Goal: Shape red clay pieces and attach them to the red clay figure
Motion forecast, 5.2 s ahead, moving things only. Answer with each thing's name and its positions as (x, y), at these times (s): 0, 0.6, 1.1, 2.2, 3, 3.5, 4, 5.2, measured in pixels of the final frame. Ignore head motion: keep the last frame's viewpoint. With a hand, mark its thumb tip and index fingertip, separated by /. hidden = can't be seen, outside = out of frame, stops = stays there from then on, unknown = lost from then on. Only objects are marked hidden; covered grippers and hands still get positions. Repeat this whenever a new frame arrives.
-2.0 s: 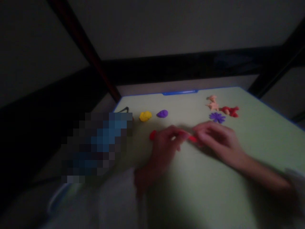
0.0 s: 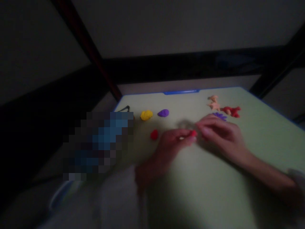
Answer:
left hand: (195, 138)/(196, 138) (194, 139)/(196, 149) (195, 139)/(196, 140) (195, 138)/(197, 146) (192, 135)/(194, 143) (193, 136)/(197, 141) (192, 137)/(192, 132) (190, 135)/(191, 132)
right hand: (200, 130)/(196, 129) (197, 139)/(196, 138) (196, 139)/(196, 136) (202, 137)/(202, 141) (200, 136)/(199, 139) (198, 139)/(194, 133) stops

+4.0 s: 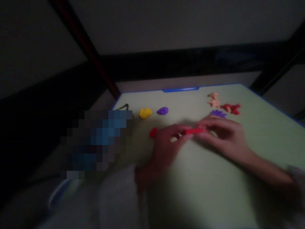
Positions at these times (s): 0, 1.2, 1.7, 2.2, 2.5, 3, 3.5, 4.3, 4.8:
left hand: (192, 135)/(192, 129) (190, 133)/(191, 129) (190, 133)/(191, 133) (194, 135)/(193, 131) (192, 134)/(193, 135) (195, 136)/(194, 136) stops
right hand: (198, 134)/(195, 129) (196, 135)/(194, 129) (196, 133)/(194, 134) (195, 137)/(193, 133) (196, 137)/(195, 136) (196, 138)/(193, 137) (196, 139)/(193, 138) stops

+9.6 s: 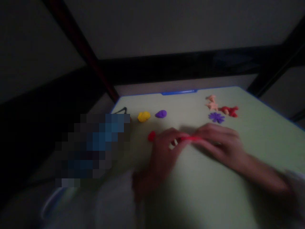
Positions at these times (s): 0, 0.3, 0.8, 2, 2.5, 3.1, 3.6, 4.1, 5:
left hand: (189, 141)/(190, 138) (189, 142)/(191, 140) (188, 141)/(189, 140) (190, 142)/(191, 142) (190, 142)/(191, 141) (189, 140)/(190, 140) (193, 145)/(193, 137) (193, 145)/(192, 138) (189, 141)/(191, 139)

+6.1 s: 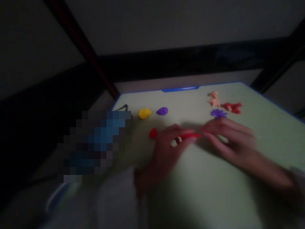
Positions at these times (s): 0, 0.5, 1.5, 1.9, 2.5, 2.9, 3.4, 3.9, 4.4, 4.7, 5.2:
flattened red clay piece: (191, 135) (190, 135) (187, 137) (186, 137) (185, 137) (189, 136) (194, 139) (193, 139) (193, 136) (196, 132) (193, 135)
left hand: (195, 139)/(197, 135) (195, 137)/(197, 133) (194, 138)/(194, 138) (194, 138)/(194, 139) (194, 137)/(193, 137) (197, 142)/(197, 137) (198, 146)/(198, 140) (193, 144)/(195, 139) (192, 140)/(193, 137) (192, 139)/(192, 133) (195, 141)/(194, 134)
right hand: (206, 135)/(201, 134) (203, 135)/(200, 137) (199, 137)/(197, 137) (197, 138)/(196, 136) (199, 137)/(197, 136) (193, 143)/(199, 131) (194, 145)/(198, 139) (196, 144)/(197, 141) (195, 142)/(196, 137) (200, 136)/(199, 120) (200, 139)/(201, 120)

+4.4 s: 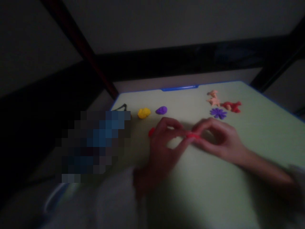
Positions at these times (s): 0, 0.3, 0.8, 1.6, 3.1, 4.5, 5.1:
flattened red clay piece: (193, 135) (195, 131) (193, 134) (196, 132) (194, 134) (200, 137) (201, 138)
left hand: (191, 139)/(193, 136) (192, 138)/(191, 133) (195, 140)/(193, 133) (193, 135)/(194, 133) (195, 137)/(196, 139) (195, 139)/(194, 145) (197, 139)/(197, 146)
right hand: (195, 141)/(196, 137) (200, 135)/(199, 119) (200, 138)/(200, 119) (201, 137)/(205, 114) (205, 133)/(204, 135) (200, 144)/(198, 138) (199, 144)/(198, 141)

